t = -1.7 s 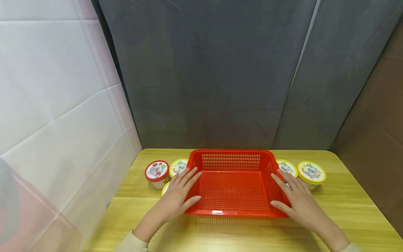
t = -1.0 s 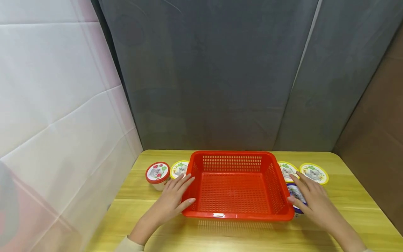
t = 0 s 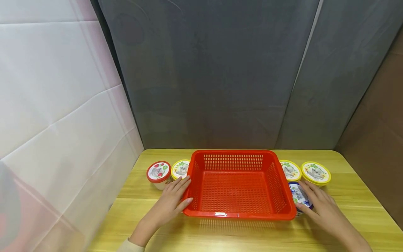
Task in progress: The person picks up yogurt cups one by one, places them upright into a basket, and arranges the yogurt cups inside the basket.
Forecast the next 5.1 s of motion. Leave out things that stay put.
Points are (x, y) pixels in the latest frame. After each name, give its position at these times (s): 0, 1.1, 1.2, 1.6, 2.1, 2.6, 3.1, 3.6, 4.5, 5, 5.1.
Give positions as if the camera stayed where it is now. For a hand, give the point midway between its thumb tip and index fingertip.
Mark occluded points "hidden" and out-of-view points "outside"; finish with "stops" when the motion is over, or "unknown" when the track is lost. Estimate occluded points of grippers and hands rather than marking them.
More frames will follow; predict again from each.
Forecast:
yogurt cup with blue lid: (300, 197) (301, 199) (303, 200) (308, 200) (317, 195) (315, 186) (306, 178) (289, 174) (242, 178) (224, 183) (221, 183)
right hand: (286, 192) (287, 196) (288, 196) (295, 197) (305, 190) (302, 182) (294, 176) (277, 171) (230, 176) (213, 180) (210, 181)

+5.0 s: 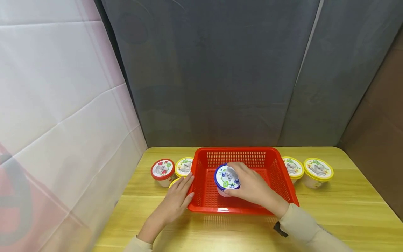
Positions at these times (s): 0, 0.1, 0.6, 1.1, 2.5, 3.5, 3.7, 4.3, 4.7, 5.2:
yogurt cup with blue lid: (227, 180) (224, 180) (215, 186) (211, 189) stops
right hand: (216, 178) (214, 178) (203, 183) (200, 187) (198, 188) (220, 170) (227, 166) (258, 155) (278, 153) (296, 154)

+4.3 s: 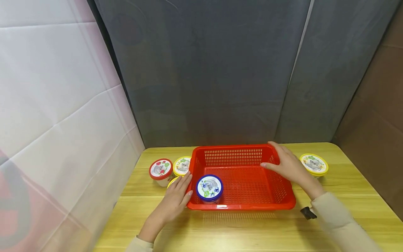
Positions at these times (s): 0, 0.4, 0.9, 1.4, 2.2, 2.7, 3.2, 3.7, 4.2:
yogurt cup with yellow lid: (313, 167) (313, 167) (313, 167) (313, 167) (311, 166) (312, 165) (315, 158) (312, 149) (297, 144)
right hand: (255, 152) (274, 150) (292, 150) (298, 155) (298, 159) (300, 158) (303, 150) (301, 140) (285, 137)

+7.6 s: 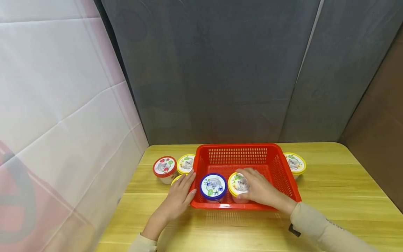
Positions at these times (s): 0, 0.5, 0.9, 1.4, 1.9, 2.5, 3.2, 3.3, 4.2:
right hand: (227, 183) (227, 184) (226, 184) (231, 177) (249, 162) (273, 149) (285, 152) (285, 154) (283, 163)

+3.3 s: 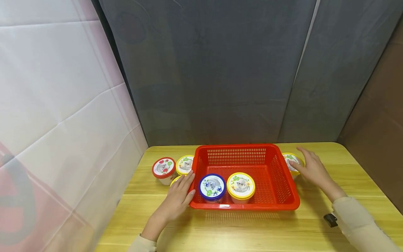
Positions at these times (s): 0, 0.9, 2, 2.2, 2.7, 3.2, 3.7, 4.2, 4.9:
yogurt cup with yellow lid: (291, 165) (292, 165) (295, 165) (298, 165) (305, 159) (308, 151) (302, 145) (286, 149) (274, 166)
right hand: (283, 154) (282, 163) (286, 162) (289, 162) (297, 155) (301, 147) (294, 141) (279, 145) (266, 163)

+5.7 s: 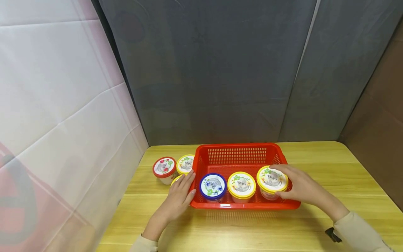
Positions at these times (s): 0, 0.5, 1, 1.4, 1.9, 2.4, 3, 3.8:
right hand: (263, 180) (263, 182) (262, 183) (261, 183) (262, 183) (262, 181) (270, 183) (272, 184)

